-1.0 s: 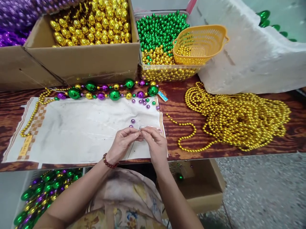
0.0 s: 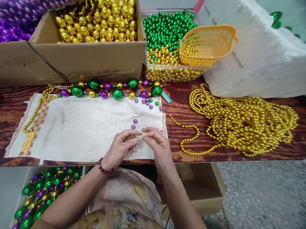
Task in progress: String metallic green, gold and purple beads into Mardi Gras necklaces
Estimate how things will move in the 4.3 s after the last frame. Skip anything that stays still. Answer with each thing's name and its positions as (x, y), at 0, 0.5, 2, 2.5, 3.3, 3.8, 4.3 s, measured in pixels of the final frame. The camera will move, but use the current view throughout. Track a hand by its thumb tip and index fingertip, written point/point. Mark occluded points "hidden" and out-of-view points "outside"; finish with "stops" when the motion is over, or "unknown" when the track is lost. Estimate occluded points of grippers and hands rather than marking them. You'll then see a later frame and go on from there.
long threaded beading needle: (138, 139) (138, 138) (137, 138) (138, 139) (129, 128) (124, 120) (77, 89)
left hand: (141, 138)/(141, 135) (139, 139)/(142, 136) (138, 138)/(141, 136) (138, 140)/(142, 138) (138, 142)/(144, 142) (124, 124)/(131, 118) (100, 66)/(120, 54)
right hand: (145, 136)/(145, 141) (143, 138)/(143, 142) (142, 137)/(141, 142) (142, 138)/(142, 143) (141, 138)/(141, 143) (191, 150)/(187, 151) (196, 180)/(195, 187)

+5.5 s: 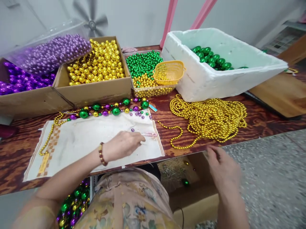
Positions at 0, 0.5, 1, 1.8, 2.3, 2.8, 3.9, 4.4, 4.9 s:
long threaded beading needle: hidden hidden (143, 106) (145, 103) (154, 119) hidden hidden (184, 121) hidden
small green bead: (142, 113) (142, 113) (142, 113) hidden hidden hidden (126, 123) (120, 124) (122, 120)
small lilac bead: (151, 118) (151, 118) (151, 118) (151, 118) (151, 118) (182, 120) hidden hidden (141, 113)
left hand: (139, 142)/(144, 143) (134, 134)/(136, 131) (136, 118)/(137, 117) (135, 113)/(137, 112) (143, 109)/(142, 111) (144, 111)/(143, 112) (125, 119)/(127, 121) (118, 121)/(120, 122) (122, 118)/(124, 118)
right hand: (202, 151)/(198, 150) (150, 142)/(149, 145) (148, 114)/(147, 115) (150, 112)/(149, 114) (158, 126)/(156, 125) (180, 121)/(178, 122) unknown

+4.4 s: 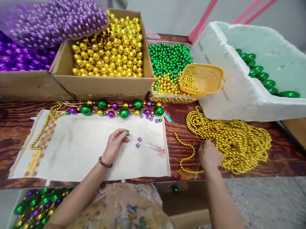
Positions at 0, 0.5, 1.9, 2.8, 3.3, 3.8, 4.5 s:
long threaded beading needle: (199, 139) hidden (132, 138) hidden hidden (111, 133) (122, 132)
small green bead: (128, 134) (131, 129) (117, 125) hidden hidden (116, 140) (127, 143)
large purple bead: hidden hidden hidden hidden hidden (36, 50) (106, 112)
left hand: (127, 132)/(129, 131) (131, 127)/(133, 127) (117, 120)/(122, 122) (58, 71)/(58, 67) (55, 66)/(54, 65) (37, 49)/(39, 45) (110, 119)/(105, 105)
right hand: (203, 142)/(202, 145) (153, 122)/(151, 122) (141, 150)/(138, 150) unknown

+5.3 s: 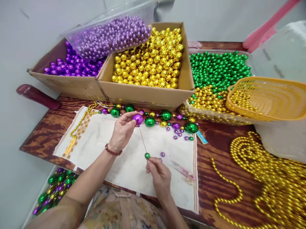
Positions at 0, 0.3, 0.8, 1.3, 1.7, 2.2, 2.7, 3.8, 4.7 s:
small green bead: (147, 156) (148, 152) (147, 150) (147, 149) (147, 150) (146, 154) (145, 149) (144, 153) (144, 149)
large purple bead: (138, 120) (143, 126) (143, 126) (145, 127) (148, 128) (143, 122) (141, 122) (144, 124) (143, 124)
left hand: (136, 119)/(137, 112) (143, 128)/(142, 119) (145, 130)/(141, 120) (147, 131)/(143, 120) (151, 134)/(148, 121) (145, 122)/(142, 116) (145, 122)/(138, 116) (142, 127)/(146, 116) (143, 125)/(143, 117)
right hand: (149, 161)/(146, 161) (149, 157)/(146, 157) (149, 155)/(145, 156) (149, 154)/(144, 154) (148, 154)/(144, 155) (148, 158)/(144, 161) (146, 154)/(143, 155) (145, 156)/(140, 158) (145, 153)/(141, 153)

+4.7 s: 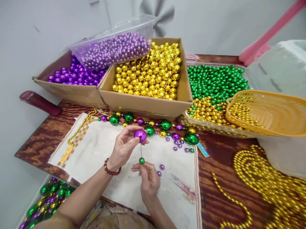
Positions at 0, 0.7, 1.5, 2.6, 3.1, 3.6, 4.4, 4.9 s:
long threaded beading needle: (141, 151) (138, 155) (141, 155) (137, 150) (141, 151) (142, 153) (163, 165) (169, 163)
large purple bead: (140, 136) (135, 133) (136, 135) (135, 133) (139, 136) (139, 138) (162, 175) (168, 175)
left hand: (139, 137)/(140, 129) (135, 135)/(134, 127) (134, 137)/(138, 128) (138, 134)/(136, 127) (139, 141)/(140, 128) (143, 142)/(141, 134) (209, 117)/(212, 122) (200, 115)/(205, 118)
right hand: (143, 166)/(138, 166) (142, 171)/(138, 172) (143, 172)/(139, 171) (139, 165)/(136, 165) (144, 164)/(141, 166) (144, 165)/(141, 167) (163, 181)/(160, 188) (169, 184)/(165, 190)

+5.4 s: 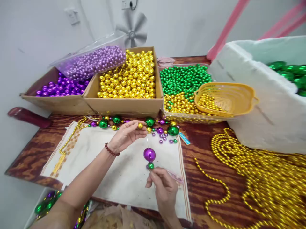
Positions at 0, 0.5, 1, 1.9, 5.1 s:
long threaded beading needle: (148, 146) (131, 146) (128, 147) (148, 146) hidden
small green bead: (151, 166) (140, 168) (138, 168) hidden (79, 150)
large purple bead: (150, 155) (130, 155) (126, 156) (129, 160) (83, 148)
small gold bead: (140, 126) (115, 130) (113, 132) (138, 156) (90, 149)
left hand: (139, 124)/(144, 124) (120, 126)/(125, 127) (117, 126)/(123, 130) (144, 151)/(144, 159) (149, 163)/(151, 167)
right hand: (152, 172)/(149, 175) (140, 173)/(138, 177) (139, 173)/(137, 177) (158, 140)/(156, 143) (266, 191)/(250, 185)

